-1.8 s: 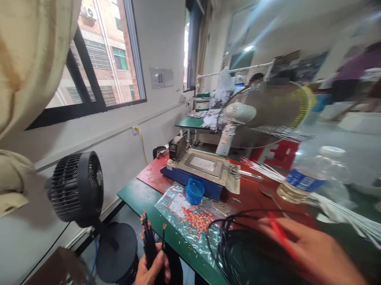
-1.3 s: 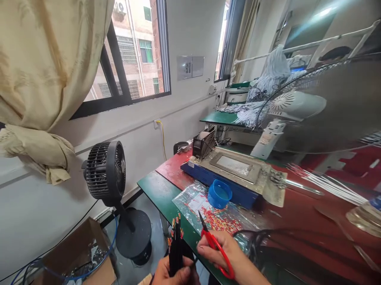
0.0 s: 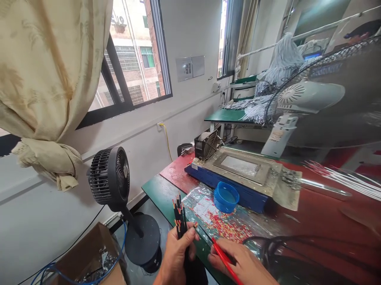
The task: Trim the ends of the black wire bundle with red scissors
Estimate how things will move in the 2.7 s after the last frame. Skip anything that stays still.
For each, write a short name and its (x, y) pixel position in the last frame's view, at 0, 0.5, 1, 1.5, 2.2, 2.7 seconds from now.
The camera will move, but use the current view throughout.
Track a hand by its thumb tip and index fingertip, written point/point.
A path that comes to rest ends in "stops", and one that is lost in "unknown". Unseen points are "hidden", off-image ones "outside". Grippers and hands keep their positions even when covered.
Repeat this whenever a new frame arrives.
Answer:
red scissors: (220, 253) (223, 254) (235, 245) (232, 248) stops
black wire bundle: (180, 222) (186, 222) (195, 229) (198, 234) (197, 234) (195, 231)
left hand: (193, 227)/(195, 226) (201, 229)/(199, 228) (210, 242)/(212, 243) (216, 247)/(215, 256) (210, 244)/(214, 264) (207, 239)/(212, 259)
right hand: (207, 257)/(222, 265) (209, 253)/(232, 263) (216, 232)/(223, 258) (214, 236)/(222, 261) (217, 237)/(217, 264) (211, 240)/(213, 260)

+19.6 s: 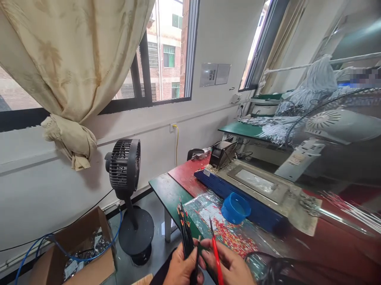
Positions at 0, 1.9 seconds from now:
black wire bundle: (187, 236) (196, 216)
left hand: (196, 245)/(198, 245) (214, 233)/(212, 243)

